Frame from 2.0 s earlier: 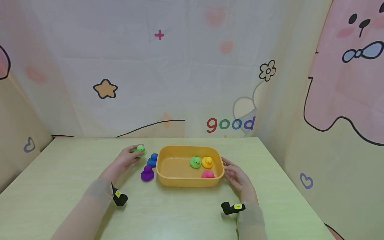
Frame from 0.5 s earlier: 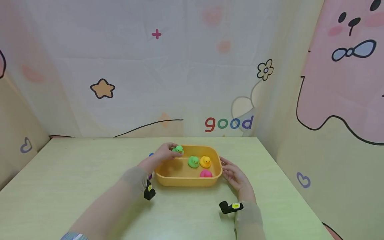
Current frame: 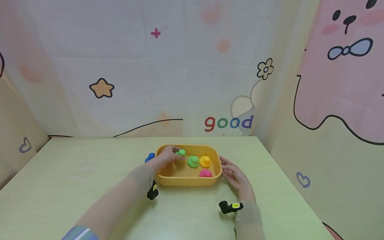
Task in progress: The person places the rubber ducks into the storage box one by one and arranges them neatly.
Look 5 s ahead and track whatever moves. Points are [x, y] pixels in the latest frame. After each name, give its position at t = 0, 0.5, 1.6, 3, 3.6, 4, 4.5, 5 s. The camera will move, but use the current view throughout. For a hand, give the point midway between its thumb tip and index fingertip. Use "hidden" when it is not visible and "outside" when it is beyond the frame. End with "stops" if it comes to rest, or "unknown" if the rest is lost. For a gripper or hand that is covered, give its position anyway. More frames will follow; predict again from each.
purple rubber duck: [147, 175] [147, 175] [147, 175] [144, 174] [140, 170] [134, 167] stops
left hand: [186, 153] [186, 158] [166, 142] [153, 166] [148, 163] [141, 162] stops

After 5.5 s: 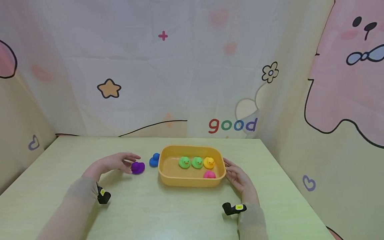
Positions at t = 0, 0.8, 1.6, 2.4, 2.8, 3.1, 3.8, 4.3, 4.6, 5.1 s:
purple rubber duck: [138, 168] [138, 168] [135, 155] [163, 149] [180, 155] [191, 162] [196, 168] [197, 173] stops
left hand: [143, 162] [146, 165] [143, 152] [168, 147] [183, 153] [195, 159] [201, 167] [202, 171] [200, 171] [195, 165]

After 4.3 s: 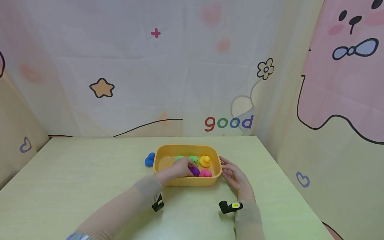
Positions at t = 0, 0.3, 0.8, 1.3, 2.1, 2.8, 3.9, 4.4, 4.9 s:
blue rubber duck: [150, 160] [150, 160] [150, 160] [150, 160] [150, 160] [151, 159] [142, 162] stops
left hand: [198, 169] [196, 170] [191, 164] [165, 144] [157, 153] [157, 155] [150, 158] stops

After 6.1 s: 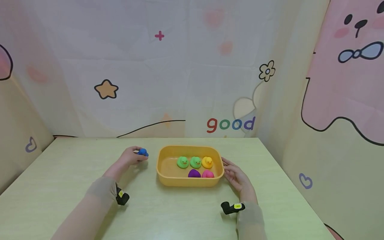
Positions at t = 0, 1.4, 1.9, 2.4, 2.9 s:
blue rubber duck: [143, 153] [179, 161] [183, 168] [182, 172] [182, 173]
left hand: [151, 152] [183, 159] [187, 166] [185, 170] [184, 170]

